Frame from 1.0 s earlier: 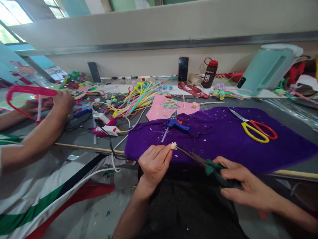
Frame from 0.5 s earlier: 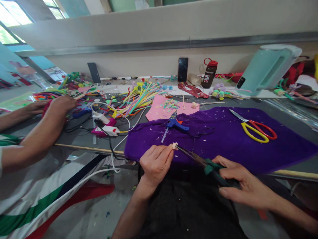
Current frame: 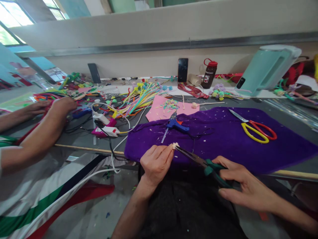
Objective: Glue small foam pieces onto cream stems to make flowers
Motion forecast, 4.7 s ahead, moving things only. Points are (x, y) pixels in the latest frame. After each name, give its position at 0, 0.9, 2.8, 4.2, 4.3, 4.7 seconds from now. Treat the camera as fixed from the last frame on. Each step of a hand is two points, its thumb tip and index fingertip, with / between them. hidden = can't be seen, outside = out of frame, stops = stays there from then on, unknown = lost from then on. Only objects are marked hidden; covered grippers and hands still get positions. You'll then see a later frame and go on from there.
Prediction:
cream pipe-cleaner flower stem: (175, 146) (175, 146) (168, 143) (181, 159) (181, 159) (181, 156)
green-handled pliers: (209, 167) (208, 166) (215, 160) (218, 137) stops
left hand: (172, 152)/(175, 148) (171, 151)/(174, 147) (166, 147)/(168, 147) (183, 155)/(183, 159) (183, 155)/(183, 159) (183, 154)/(183, 156)
right hand: (221, 190)/(223, 193) (221, 190)/(224, 194) (226, 181)/(235, 185) (185, 156)/(181, 150) (186, 155)/(181, 149) (183, 159)/(179, 146)

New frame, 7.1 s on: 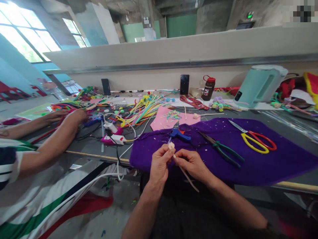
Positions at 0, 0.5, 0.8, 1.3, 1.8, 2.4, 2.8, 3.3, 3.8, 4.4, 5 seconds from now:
cream pipe-cleaner flower stem: (181, 167) (185, 167) (186, 170) (184, 170) (184, 170) (184, 171) (182, 169) (176, 158) (167, 164) (164, 165) (157, 119)
left hand: (174, 151)/(174, 154) (176, 150)/(179, 148) (176, 149)/(180, 147) (177, 149)/(178, 152) (176, 148)/(179, 148) (177, 149)/(178, 153) (178, 151)/(177, 154) (167, 143)/(167, 145) (162, 147)/(163, 148) (158, 146)/(159, 148) (154, 105)/(156, 106)
right hand: (176, 160)/(174, 163) (180, 155)/(180, 160) (180, 154)/(178, 158) (179, 155)/(179, 160) (179, 154)/(178, 159) (178, 155)/(178, 161) (178, 156)/(179, 162) (183, 168)/(185, 175) (208, 158)/(204, 154) (223, 142)/(222, 134) (223, 139)/(224, 131)

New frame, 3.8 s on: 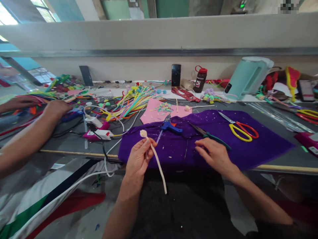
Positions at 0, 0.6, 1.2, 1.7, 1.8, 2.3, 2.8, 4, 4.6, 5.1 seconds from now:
cream pipe-cleaner flower stem: (157, 158) (154, 159) (145, 112) (148, 105) (149, 109) (144, 113) stops
left hand: (151, 141)/(153, 143) (147, 140)/(149, 142) (141, 96)/(143, 97) (146, 92)/(147, 92) (147, 97)/(149, 98) (146, 101)/(149, 103) (143, 101)/(146, 102) (147, 101)/(150, 103) (145, 101)/(148, 103) (144, 101)/(147, 102)
right hand: (198, 149)/(195, 145) (212, 134)/(212, 126) (212, 131)/(213, 123) (212, 132)/(213, 123) (212, 132)/(213, 123) (183, 115)/(180, 115) (152, 119)/(154, 120) (157, 115)/(159, 117) (152, 126)/(156, 124) (167, 102)/(164, 102)

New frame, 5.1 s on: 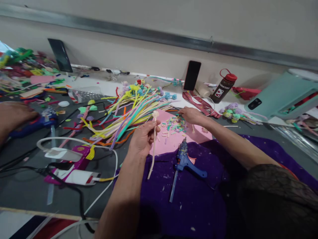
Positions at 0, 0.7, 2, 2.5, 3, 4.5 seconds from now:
cream pipe-cleaner flower stem: (155, 144) (155, 145) (152, 144) (152, 144) (154, 145) (162, 149)
left hand: (157, 123)/(160, 123) (158, 123)/(161, 124) (155, 123)/(157, 123) (155, 123)/(157, 123) (157, 124)/(160, 124) (169, 128)/(169, 129)
right hand: (182, 115)/(177, 114) (177, 117)/(175, 116) (176, 132)/(175, 130) (162, 136)/(159, 133) (177, 125)/(173, 125) (178, 130)/(175, 129)

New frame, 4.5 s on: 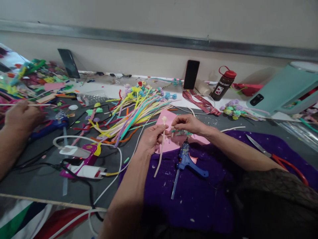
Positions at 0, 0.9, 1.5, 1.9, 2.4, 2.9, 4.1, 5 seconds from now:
cream pipe-cleaner flower stem: (162, 146) (170, 153) (172, 153) (172, 151) (167, 150) (167, 150) (179, 160) (178, 159)
blue hot glue gun: (186, 161) (186, 161) (186, 161) (186, 161) (186, 161) (206, 136) (216, 143) (212, 143)
left hand: (167, 126)/(168, 128) (178, 133)/(175, 136) (179, 134)/(177, 137) (179, 134)/(176, 137) (174, 129)/(171, 133) (172, 128)/(170, 134) (182, 134)/(181, 140) (183, 135)/(182, 141)
right hand: (176, 128)/(173, 127) (180, 134)/(180, 134) (183, 134)/(179, 134) (182, 133)/(181, 135) (191, 169)/(195, 158) (208, 146)/(201, 143) (216, 157)/(204, 167) (209, 156)/(205, 167)

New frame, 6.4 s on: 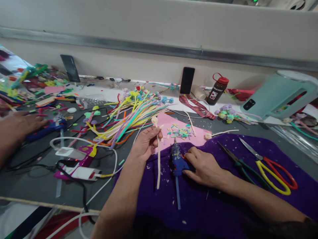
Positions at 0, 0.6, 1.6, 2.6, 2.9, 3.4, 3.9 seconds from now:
cream pipe-cleaner flower stem: (159, 152) (165, 159) (160, 169) stops
left hand: (161, 129)/(160, 134) (171, 134)/(169, 140) (175, 139)/(176, 144) (178, 143)/(178, 148) (177, 143)/(178, 148) stops
right hand: (187, 170)/(187, 160) (188, 159)/(185, 154) (185, 129)/(183, 129) (183, 137)/(180, 137) stops

